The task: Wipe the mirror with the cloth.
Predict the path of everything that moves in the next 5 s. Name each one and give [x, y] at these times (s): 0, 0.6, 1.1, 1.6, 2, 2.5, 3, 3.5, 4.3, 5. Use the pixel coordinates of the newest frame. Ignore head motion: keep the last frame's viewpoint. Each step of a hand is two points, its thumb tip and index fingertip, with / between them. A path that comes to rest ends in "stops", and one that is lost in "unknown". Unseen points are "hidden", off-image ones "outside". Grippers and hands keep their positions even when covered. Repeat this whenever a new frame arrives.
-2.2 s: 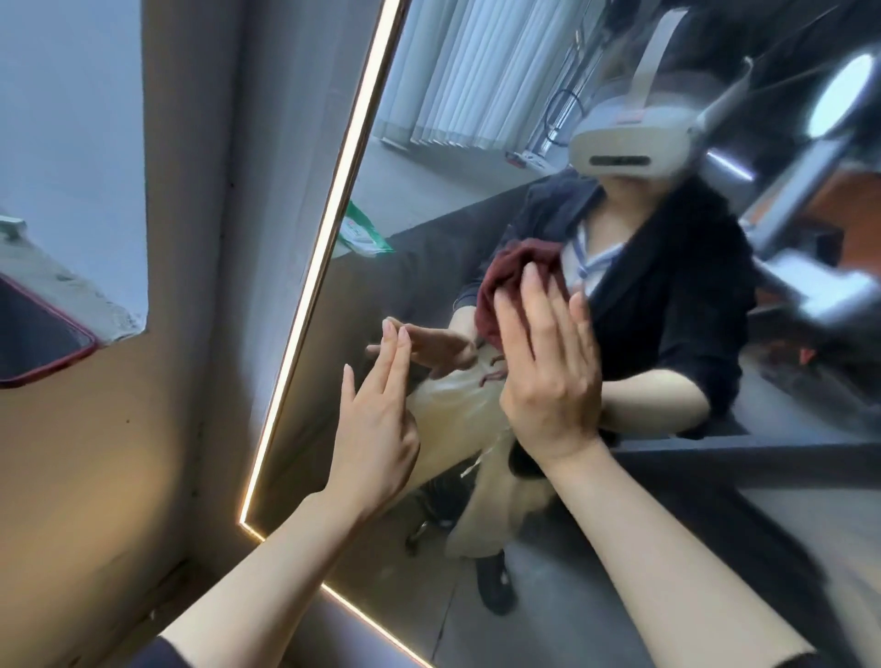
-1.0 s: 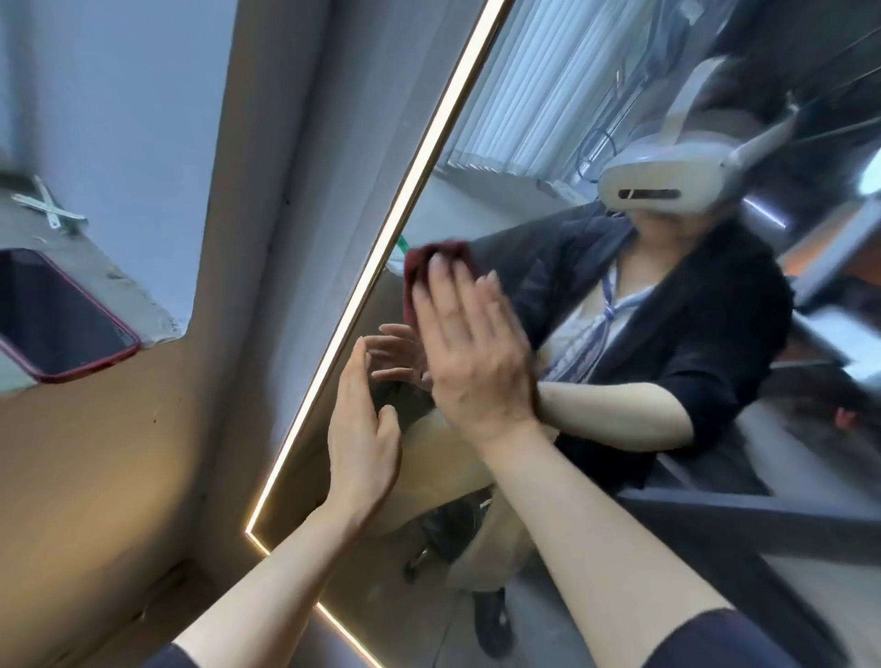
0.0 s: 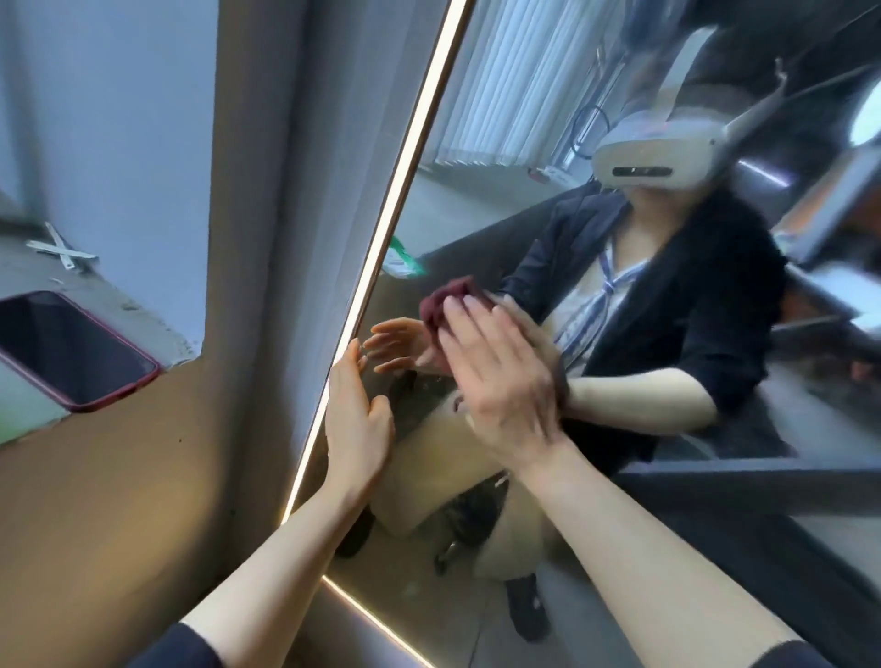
dark red cloth: [457, 311] [460, 322] [444, 326] [484, 458] [715, 571] outside outside outside [531, 396] [611, 287]
left hand: [378, 399]/[362, 341] [386, 427]/[379, 362] [374, 422]/[357, 355] [477, 395]/[473, 359] [673, 496]/[717, 456] [791, 554]/[825, 495] [571, 453]/[604, 351] [554, 426]/[590, 331] [467, 429]/[467, 352] [437, 382]/[420, 317]
right hand: [465, 342]/[451, 311] [473, 355]/[458, 320] [461, 359]/[441, 324] [479, 443]/[495, 396] [755, 570]/[705, 519] outside outside outside [522, 437]/[497, 384] [573, 325]/[588, 261]

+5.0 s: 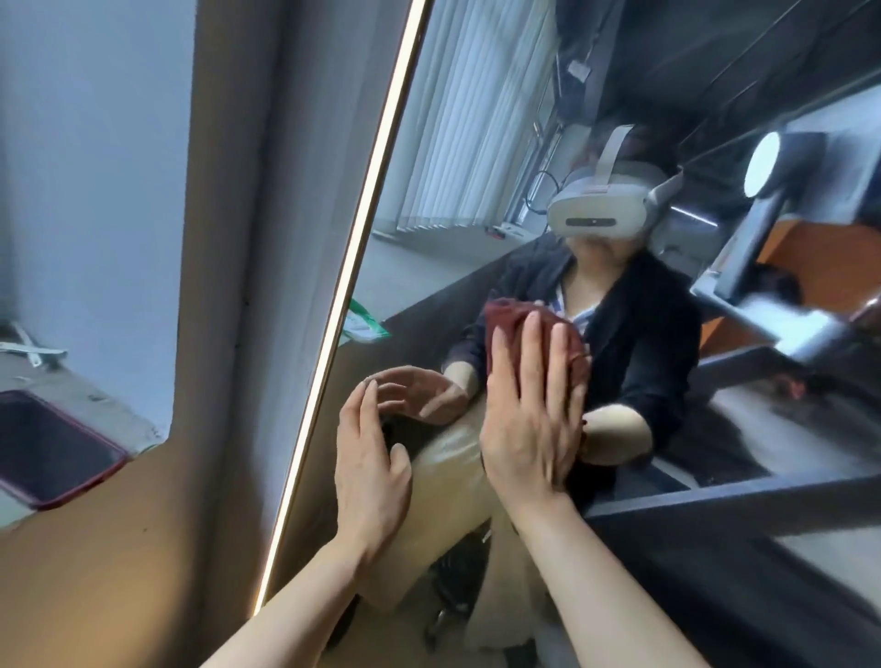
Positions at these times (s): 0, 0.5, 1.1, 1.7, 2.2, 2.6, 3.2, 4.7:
dark red cloth: [534, 344] [425, 394] [555, 455] [622, 467] [417, 400] [546, 432] outside [856, 477]
left hand: [396, 443]/[377, 384] [394, 447]/[378, 385] [483, 553]/[489, 466] [483, 581]/[494, 485] [414, 494]/[387, 432] [464, 549]/[460, 468] [645, 650]/[658, 551] [759, 561]/[764, 486]
right hand: [508, 379]/[511, 325] [427, 432]/[404, 379] [540, 486]/[524, 440] [583, 495]/[587, 451] [399, 431]/[380, 382] [524, 459]/[516, 411] [858, 653]/outside [788, 485]/[810, 433]

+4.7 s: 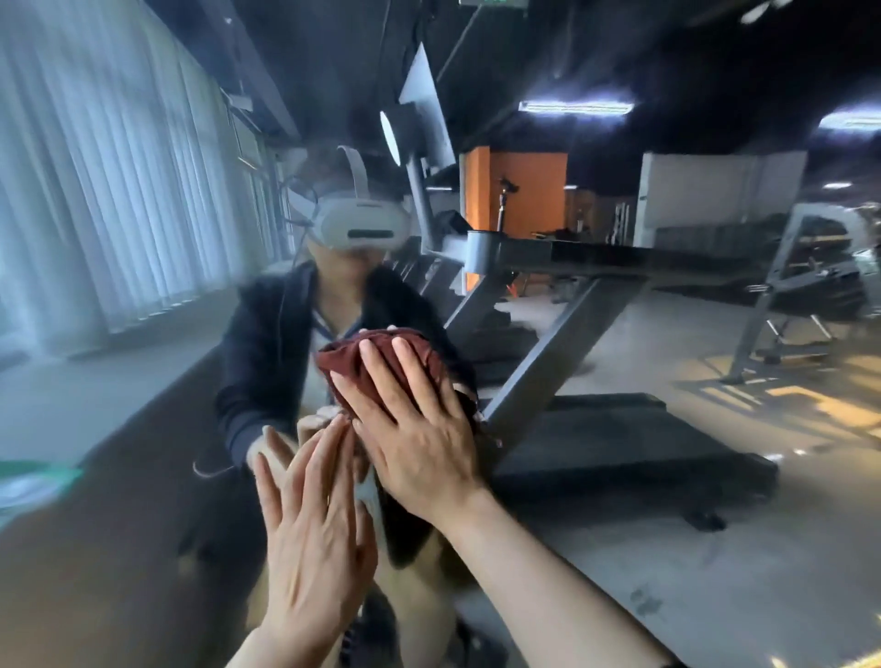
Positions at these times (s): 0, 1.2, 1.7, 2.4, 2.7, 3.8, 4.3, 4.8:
dark red cloth: [391, 375] [165, 34] outside [685, 286] [556, 180] [468, 380] [687, 386] [754, 453]
left hand: [360, 490]/[343, 424] [94, 113]/[47, 20] [365, 15]/outside [524, 284]/[539, 205] [404, 264]/[409, 172] [392, 472]/[399, 399] [552, 458]/[578, 406] [628, 499]/[653, 450]
right hand: [355, 412]/[340, 363] [122, 51]/outside outside [687, 272]/[718, 252] [527, 166]/[555, 120] [435, 404]/[442, 355] [679, 381]/[692, 348] [755, 444]/[771, 423]

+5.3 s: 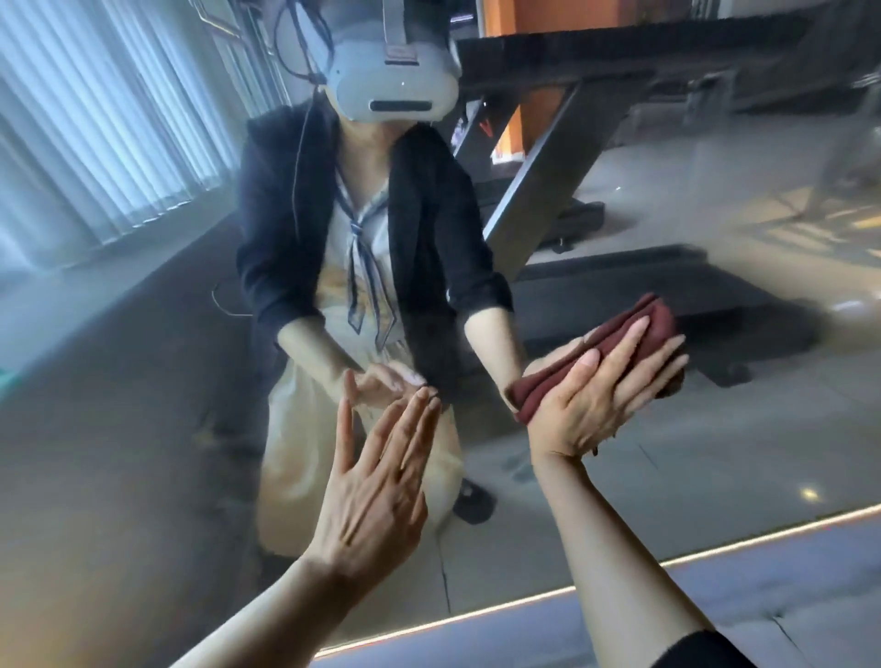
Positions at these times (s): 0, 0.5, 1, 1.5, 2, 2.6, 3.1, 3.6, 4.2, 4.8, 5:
dark red cloth: [606, 358] [215, 394] outside [184, 594] [247, 634] [253, 636] [249, 626] [309, 596] [135, 485] outside outside
left hand: [411, 491]/[425, 398] [150, 576]/[126, 480] [32, 656]/outside [176, 659]/[104, 632] outside/[181, 665] outside/[178, 662] outside/[145, 667] outside/[185, 632] outside outside outside
right hand: [602, 349]/[641, 324] [187, 401]/[197, 349] outside [188, 621]/[141, 616] [246, 642]/[211, 646] [252, 647]/[221, 645] [245, 630]/[218, 620] [318, 596]/[278, 596] [98, 492]/[98, 451] outside outside

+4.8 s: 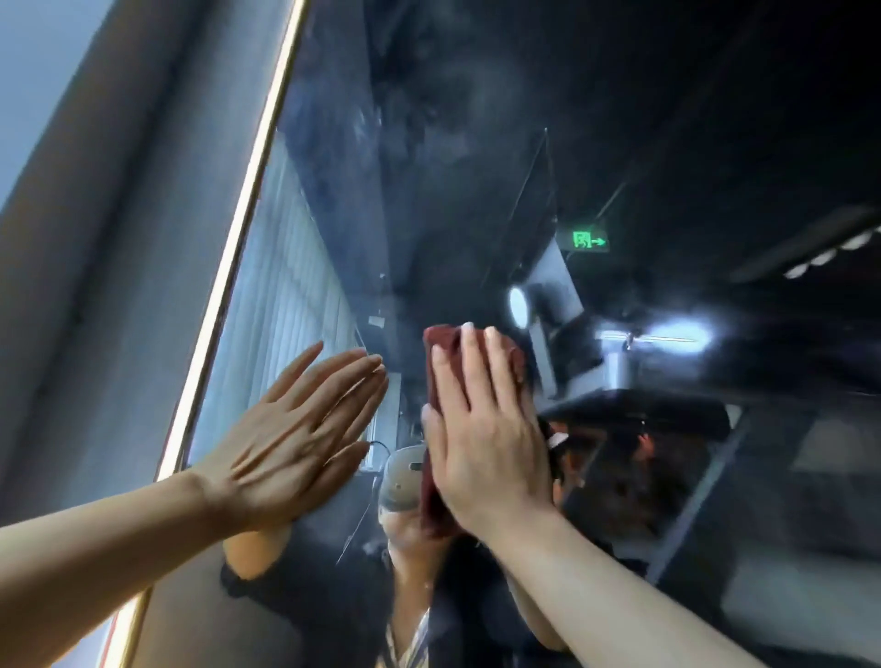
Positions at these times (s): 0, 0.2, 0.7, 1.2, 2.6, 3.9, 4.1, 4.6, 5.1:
dark red cloth: [471, 393] [554, 364] [416, 328] [442, 198] [403, 138] [335, 126] [418, 127] [532, 160] [375, 230]
left hand: [367, 432]/[378, 373] [366, 395]/[372, 342] [342, 373]/[348, 323] [306, 251]/[301, 230] [264, 184]/[264, 121] [285, 188]/[289, 143] [335, 188]/[341, 148] [360, 214]/[359, 222] [321, 245]/[312, 195]
right hand: [435, 401]/[450, 345] [525, 371]/[534, 320] [396, 333]/[397, 288] [422, 189]/[435, 184] [393, 125]/[408, 112] [307, 110]/[313, 88] [403, 111]/[412, 94] [523, 143]/[540, 132] [346, 222]/[350, 191]

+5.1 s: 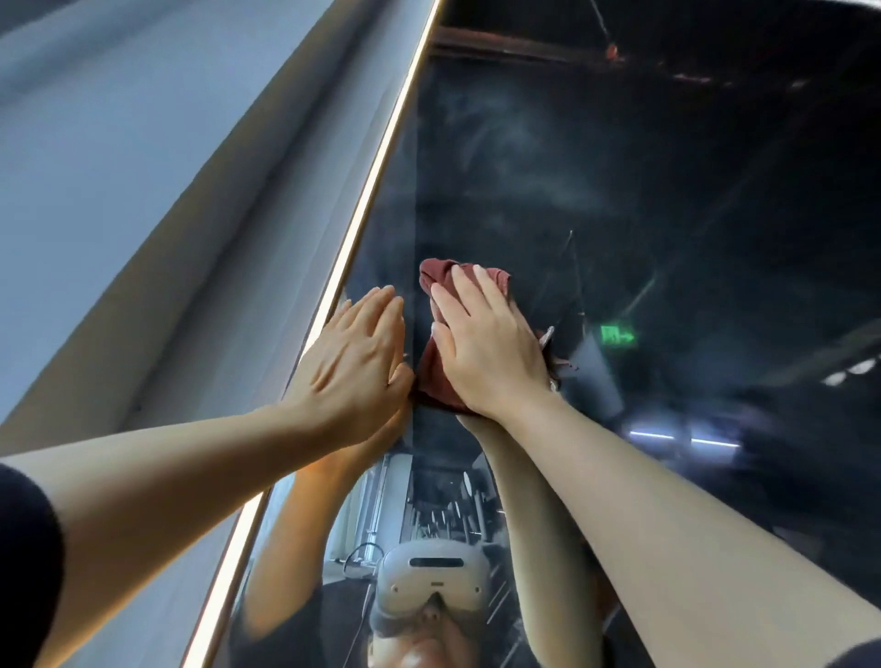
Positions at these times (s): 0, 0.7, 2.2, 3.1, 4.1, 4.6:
dark red cloth: [461, 324] [440, 358] outside outside [660, 224] [475, 153]
left hand: [414, 338]/[403, 286] [312, 484]/[288, 375] outside outside/[802, 556] [594, 209]/[586, 224] [442, 134]/[427, 110]
right hand: [436, 314]/[436, 283] [416, 357]/[422, 318] outside outside [636, 246]/[642, 213] [477, 161]/[467, 149]

